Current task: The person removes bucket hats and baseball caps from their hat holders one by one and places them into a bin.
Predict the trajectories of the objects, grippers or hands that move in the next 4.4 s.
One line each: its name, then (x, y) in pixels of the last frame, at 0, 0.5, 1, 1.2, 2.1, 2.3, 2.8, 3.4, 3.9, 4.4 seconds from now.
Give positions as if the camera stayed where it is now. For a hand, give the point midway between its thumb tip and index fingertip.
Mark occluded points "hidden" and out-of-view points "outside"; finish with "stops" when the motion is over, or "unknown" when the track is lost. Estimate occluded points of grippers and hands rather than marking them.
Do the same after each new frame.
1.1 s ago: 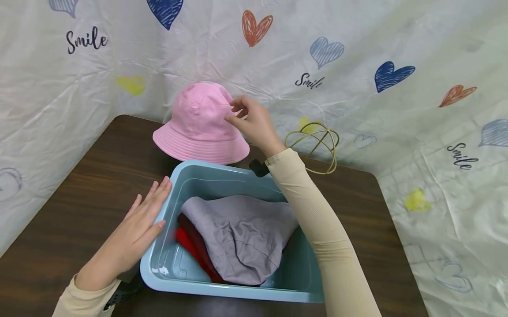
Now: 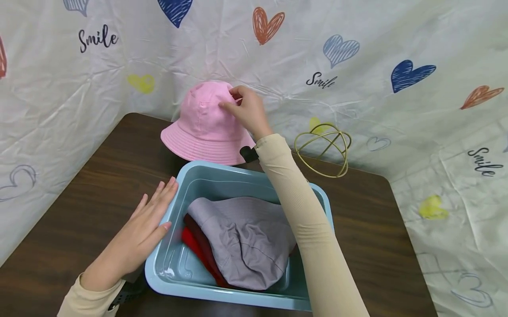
pink bucket hat: (208, 123) (208, 124) (208, 124) (209, 123) (219, 110) (218, 112) (217, 114) (217, 112) (218, 103) (225, 97)
right hand: (231, 98) (233, 99) (235, 98) (237, 94) (251, 74) (241, 78) (241, 83) (241, 78) (244, 69) (255, 67)

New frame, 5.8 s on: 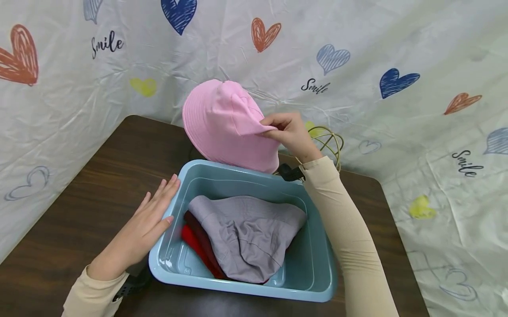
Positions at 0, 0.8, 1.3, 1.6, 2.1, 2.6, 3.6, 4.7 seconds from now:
pink bucket hat: (228, 126) (231, 136) (235, 148) (234, 149) (235, 159) (243, 180) (253, 212) (247, 226)
right hand: (264, 131) (265, 180) (260, 202) (258, 206) (261, 211) (265, 241) (271, 199) (258, 232)

